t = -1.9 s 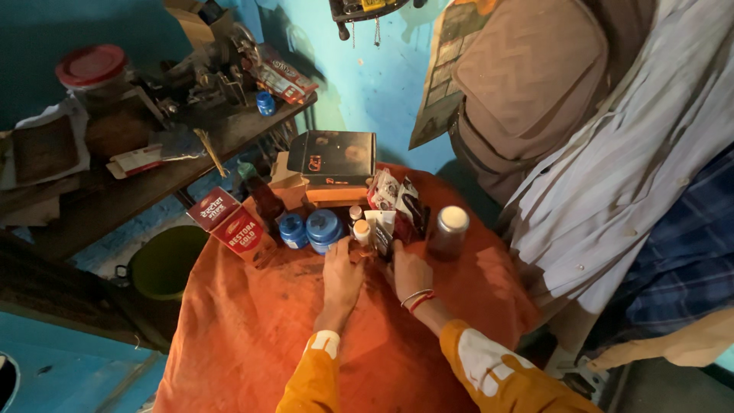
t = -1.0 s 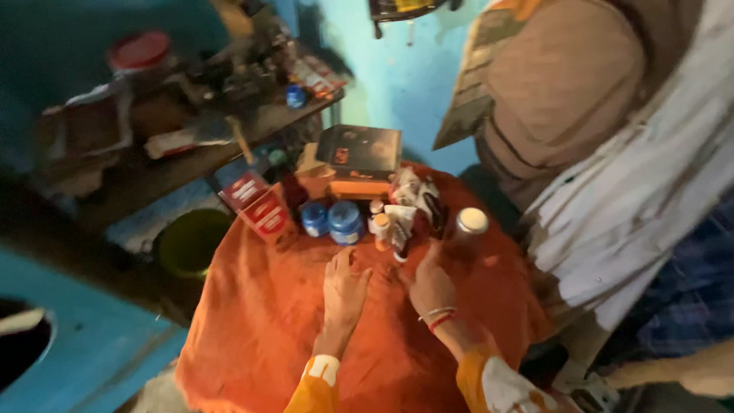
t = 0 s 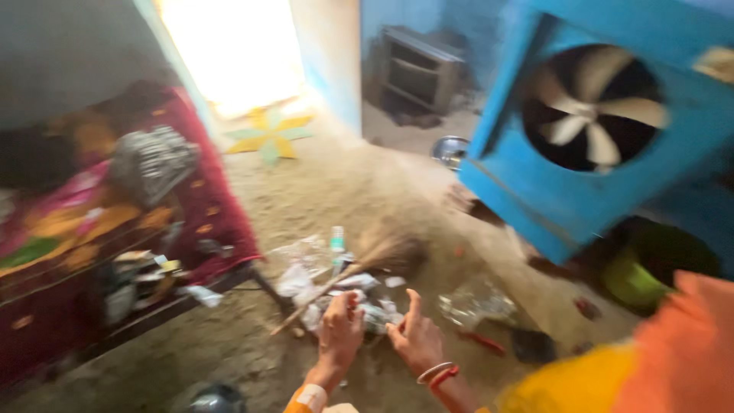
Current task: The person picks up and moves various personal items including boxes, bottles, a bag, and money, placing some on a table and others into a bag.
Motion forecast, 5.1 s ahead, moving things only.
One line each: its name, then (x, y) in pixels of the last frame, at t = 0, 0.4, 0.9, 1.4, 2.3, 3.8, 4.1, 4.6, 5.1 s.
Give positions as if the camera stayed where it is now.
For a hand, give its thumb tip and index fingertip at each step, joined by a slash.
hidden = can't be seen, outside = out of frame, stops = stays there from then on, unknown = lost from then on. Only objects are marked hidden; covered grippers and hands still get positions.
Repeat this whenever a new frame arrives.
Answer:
dark-framed eyeglasses: hidden (215, 251) (215, 251) (215, 251) (195, 228) (192, 253) (194, 243) (240, 184) (296, 131)
yellow padlock: hidden hidden hidden hidden hidden (177, 276) (179, 260) (216, 173) (279, 121)
left hand: (360, 311)/(354, 296) (248, 288)/(242, 279) (197, 278)/(189, 275) (167, 276)/(165, 270) (152, 232)/(158, 232) (187, 270)/(172, 282) (180, 263)/(172, 266) (211, 180)/(214, 161) (278, 101)/(275, 114)
right hand: (387, 323)/(409, 287) (249, 304)/(261, 268) (213, 277)/(210, 251) (224, 275)/(220, 257) (196, 231)/(197, 216) (181, 249)/(191, 251) (183, 239)/(191, 241) (225, 177)/(230, 177) (278, 136)/(278, 128)

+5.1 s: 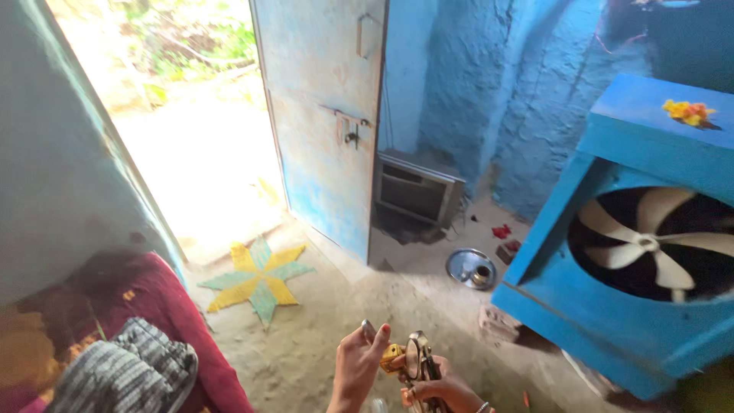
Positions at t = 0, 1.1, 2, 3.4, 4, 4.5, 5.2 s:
dark-framed eyeglasses: (422, 369) (366, 150) (347, 146) (506, 342) outside outside outside
yellow padlock: (393, 358) (346, 164) (353, 163) hidden hidden hidden hidden
left hand: (386, 326)/(381, 343) (328, 153)/(334, 155) (345, 149)/(350, 151) (522, 356)/(527, 365) outside outside outside
right hand: (409, 392)/(391, 365) (358, 154)/(359, 146) (342, 147)/(346, 145) (550, 352)/(539, 347) outside outside outside

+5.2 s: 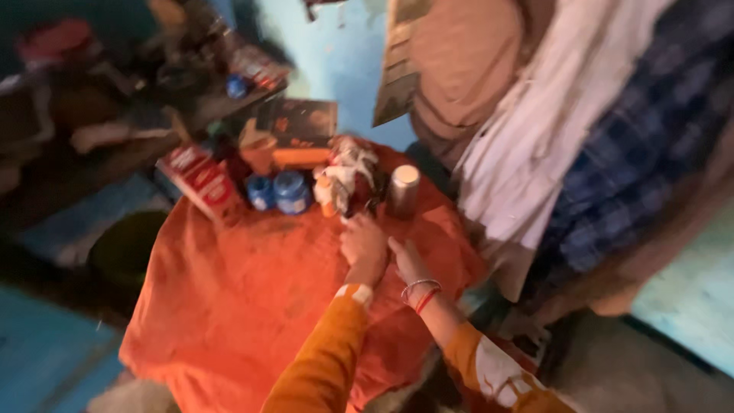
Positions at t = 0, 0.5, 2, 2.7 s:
dark-framed eyeglasses: (367, 216) (354, 258) hidden hidden
left hand: (379, 232)/(358, 218) (331, 295)/(306, 270) outside outside
right hand: (394, 244)/(393, 245) (304, 261)/(312, 232) outside (280, 375)/(287, 368)

